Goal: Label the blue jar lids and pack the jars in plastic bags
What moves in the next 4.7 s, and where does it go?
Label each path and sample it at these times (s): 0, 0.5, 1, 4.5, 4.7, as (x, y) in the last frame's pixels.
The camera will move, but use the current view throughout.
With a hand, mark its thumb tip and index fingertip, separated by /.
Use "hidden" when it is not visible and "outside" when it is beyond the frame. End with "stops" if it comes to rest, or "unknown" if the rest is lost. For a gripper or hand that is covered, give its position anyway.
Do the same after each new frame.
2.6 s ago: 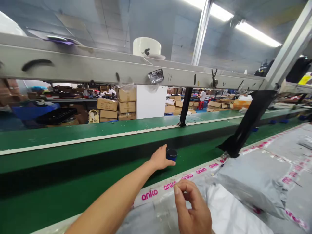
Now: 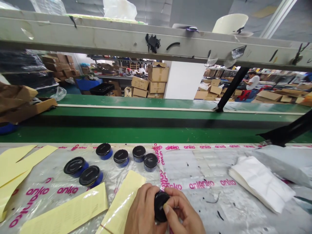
blue jar with black lid: (161, 205) (161, 206) (160, 205) (202, 155) (202, 155)
right hand: (164, 206)/(165, 212) (166, 207)/(164, 211) (165, 205)/(164, 210) (261, 168)/(252, 170) (271, 168)/(260, 167)

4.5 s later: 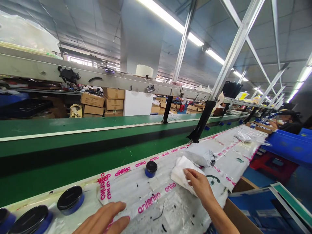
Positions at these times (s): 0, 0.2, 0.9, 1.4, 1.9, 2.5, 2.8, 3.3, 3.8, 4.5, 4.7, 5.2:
blue jar with black lid: (71, 200) (71, 200) (71, 200) (71, 200) (50, 214) (65, 205) (67, 203) (67, 203) (71, 199) (88, 196) (96, 194) (98, 193)
small clear plastic bag: (186, 172) (185, 172) (96, 182) (75, 188) (77, 192) (75, 198) (76, 197) (76, 197) (77, 194) (92, 191) (98, 192) (100, 191)
right hand: (185, 169)/(183, 172) (187, 168)/(184, 169) (102, 172)/(103, 175) (88, 188)/(82, 186) (89, 203)/(81, 209) (89, 205)/(86, 207) (94, 195)/(87, 201) (92, 202)/(87, 205) (79, 214)/(76, 200) (102, 182)/(102, 186) (127, 169)/(123, 170) (180, 175)/(178, 177)

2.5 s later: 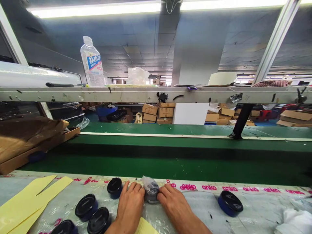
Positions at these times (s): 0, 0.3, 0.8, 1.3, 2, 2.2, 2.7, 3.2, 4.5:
blue jar with black lid: (151, 192) (151, 190) (152, 189) (152, 188) (163, 193) (169, 194) stops
small clear plastic bag: (150, 187) (150, 186) (152, 187) (152, 185) (164, 189) (169, 193) stops
small clear plastic bag: hidden hidden hidden hidden hidden hidden hidden outside (134, 180)
left hand: (141, 191)/(145, 194) (141, 193)/(145, 195) (146, 199)/(144, 194) (150, 199)/(147, 192) (163, 189)/(162, 183) (165, 183)/(165, 188) (171, 191)/(167, 188) (177, 207)/(176, 199) (121, 183)/(129, 180)
right hand: (160, 200)/(160, 201) (165, 193)/(160, 195) (166, 200)/(162, 200) (157, 204)/(153, 190) (175, 186)/(174, 189) (203, 185)/(197, 184) outside outside (143, 180)/(137, 183)

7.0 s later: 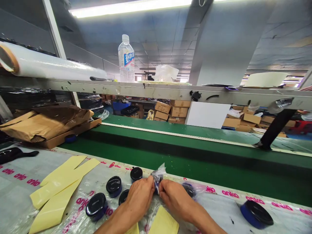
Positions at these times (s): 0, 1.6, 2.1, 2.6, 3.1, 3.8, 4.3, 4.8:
blue jar with black lid: (157, 183) (167, 180) (174, 182) (174, 186) stops
small clear plastic bag: (158, 177) (167, 175) (175, 179) (176, 186) stops
small clear plastic bag: hidden hidden hidden hidden outside (148, 180) (134, 165) (134, 171)
left hand: (149, 188)/(152, 189) (169, 182)/(165, 187) (183, 188)/(173, 187) (181, 194)/(175, 192) (195, 202)/(190, 199) (140, 173)/(138, 176) (127, 165)/(125, 162) (126, 177)/(129, 179)
right hand: (164, 193)/(162, 195) (296, 217)/(301, 212) outside outside outside (149, 171)/(154, 174) (144, 162)/(141, 163) (148, 179)/(146, 179)

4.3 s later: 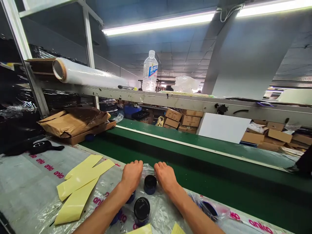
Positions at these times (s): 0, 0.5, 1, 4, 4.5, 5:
blue jar with black lid: (150, 184) (151, 184) (150, 182) (178, 196) stops
small clear plastic bag: (149, 170) (149, 176) (149, 179) hidden (180, 189) (180, 189)
left hand: (142, 169)/(140, 166) (141, 181)/(144, 184) (141, 183)/(143, 189) unknown
right hand: (158, 169)/(156, 169) (162, 187)/(160, 187) (160, 193)/(157, 193) outside outside outside

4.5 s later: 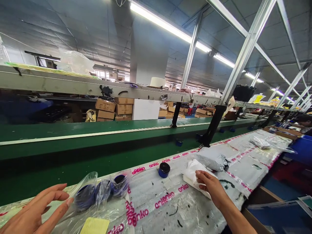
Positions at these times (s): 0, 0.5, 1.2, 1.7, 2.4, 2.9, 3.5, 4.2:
small clear plastic bag: (195, 172) (191, 170) (18, 219) outside outside outside outside outside
right hand: (197, 170)/(195, 175) (190, 171)/(192, 173) outside/(27, 231) outside (39, 219)/(34, 226) outside outside outside

